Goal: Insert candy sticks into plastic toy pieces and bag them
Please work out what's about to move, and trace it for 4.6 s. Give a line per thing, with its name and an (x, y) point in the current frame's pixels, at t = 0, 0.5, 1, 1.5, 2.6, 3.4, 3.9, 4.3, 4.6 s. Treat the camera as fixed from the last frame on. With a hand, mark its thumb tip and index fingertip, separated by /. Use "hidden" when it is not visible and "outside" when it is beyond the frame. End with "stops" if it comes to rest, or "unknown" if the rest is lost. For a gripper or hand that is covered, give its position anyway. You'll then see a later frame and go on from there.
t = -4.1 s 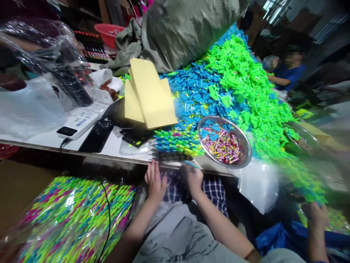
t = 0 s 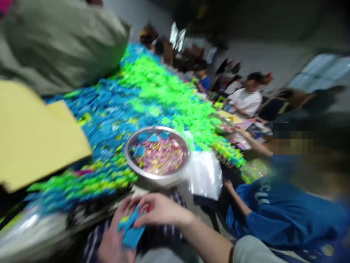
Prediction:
blue plastic toy piece: (131, 227) (127, 231) (125, 229) (123, 230) (118, 229) (115, 237) (123, 230) (128, 225) (132, 221)
pink candy stick with red tip: (148, 208) (143, 247) (138, 242) (136, 237) (138, 238) (128, 247) (132, 236) (135, 227) (142, 233)
right hand: (134, 229)/(138, 214) (146, 241)/(144, 225) (132, 258)/(134, 246) (130, 248)/(138, 240) (132, 246)/(136, 237) outside/(122, 262) unknown

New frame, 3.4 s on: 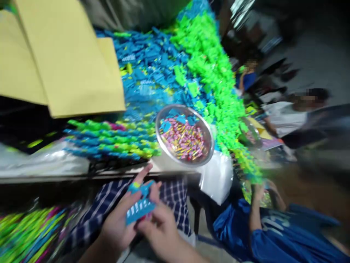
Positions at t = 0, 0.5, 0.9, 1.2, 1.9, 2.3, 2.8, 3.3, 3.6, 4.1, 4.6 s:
blue plastic toy piece: (139, 205) (146, 201) (151, 198) (155, 195) (157, 192) (152, 191) (149, 194) (149, 193) (149, 192) (149, 193) (148, 196)
pink candy stick with red tip: (147, 218) (153, 210) (157, 203) (160, 210) (160, 205) (160, 202) (159, 208) (159, 207) (159, 206) (157, 205) (161, 216)

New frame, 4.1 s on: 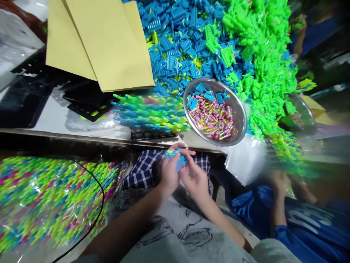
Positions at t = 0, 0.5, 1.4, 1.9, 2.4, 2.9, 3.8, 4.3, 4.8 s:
blue plastic toy piece: (178, 159) (178, 161) (192, 174) (176, 177) (160, 171) (156, 157) hidden hidden hidden
pink candy stick with red tip: (185, 170) (189, 178) (206, 191) (196, 200) (173, 184) (175, 169) hidden hidden hidden
black rack filled with colorful toys: (151, 117) (151, 117) (151, 117) (151, 117) (151, 117) (151, 117) (154, 127) (154, 125) (150, 124)
left hand: (181, 152)/(181, 147) (177, 153)/(180, 147) (192, 163)/(195, 157) (173, 162)/(178, 153) (161, 163)/(163, 155) (140, 171)/(135, 142) (143, 160)/(139, 150) stops
right hand: (181, 171)/(182, 153) (190, 165)/(187, 165) (204, 175)/(208, 178) (211, 173)/(213, 178) (211, 187)/(209, 177) (172, 169)/(170, 165) (158, 146)/(157, 146) (157, 145)/(157, 143) (157, 143)/(156, 144)

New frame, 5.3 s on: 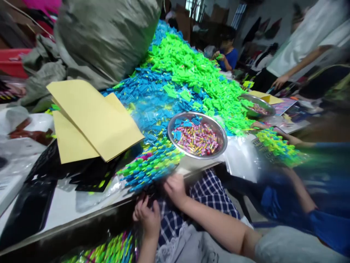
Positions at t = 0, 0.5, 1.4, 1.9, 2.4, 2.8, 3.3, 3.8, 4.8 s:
yellow plastic toy piece: hidden hidden hidden hidden (180, 119) (201, 188) (208, 190) (218, 198) (217, 199)
pink candy stick with red tip: hidden hidden hidden hidden hidden (214, 176) (218, 185) (222, 195) (223, 197)
black rack filled with colorful toys: (150, 168) (151, 163) stops
left hand: (154, 201)/(147, 196) (144, 193)/(141, 190) unknown
right hand: (165, 181)/(164, 187) (204, 147)/(201, 145) (191, 120)/(189, 121) (165, 108)/(165, 109) (186, 114)/(185, 117) (214, 181)/(206, 178) (222, 187)/(214, 186) (225, 196)/(220, 198) (224, 197)/(215, 200)

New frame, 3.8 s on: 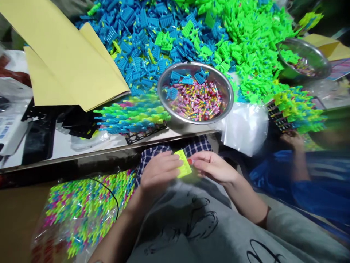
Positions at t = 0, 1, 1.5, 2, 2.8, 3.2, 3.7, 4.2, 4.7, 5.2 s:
yellow plastic toy piece: (183, 164) (181, 165) (180, 164) (180, 163) (165, 165) (171, 167) (173, 166) (173, 167) (171, 165) (172, 164)
pink candy stick with red tip: (191, 162) (191, 165) (189, 163) (188, 163) (187, 159) (184, 165) (187, 166) (187, 167) (182, 165) (182, 164)
right hand: (193, 164)/(188, 165) (191, 165)/(183, 165) (189, 163)/(181, 163) (189, 162)/(180, 162) (189, 159)/(186, 157) (182, 168)/(180, 165) (185, 172)/(184, 166) (185, 170)/(183, 169) (184, 168)/(174, 154) (181, 169)/(172, 154)

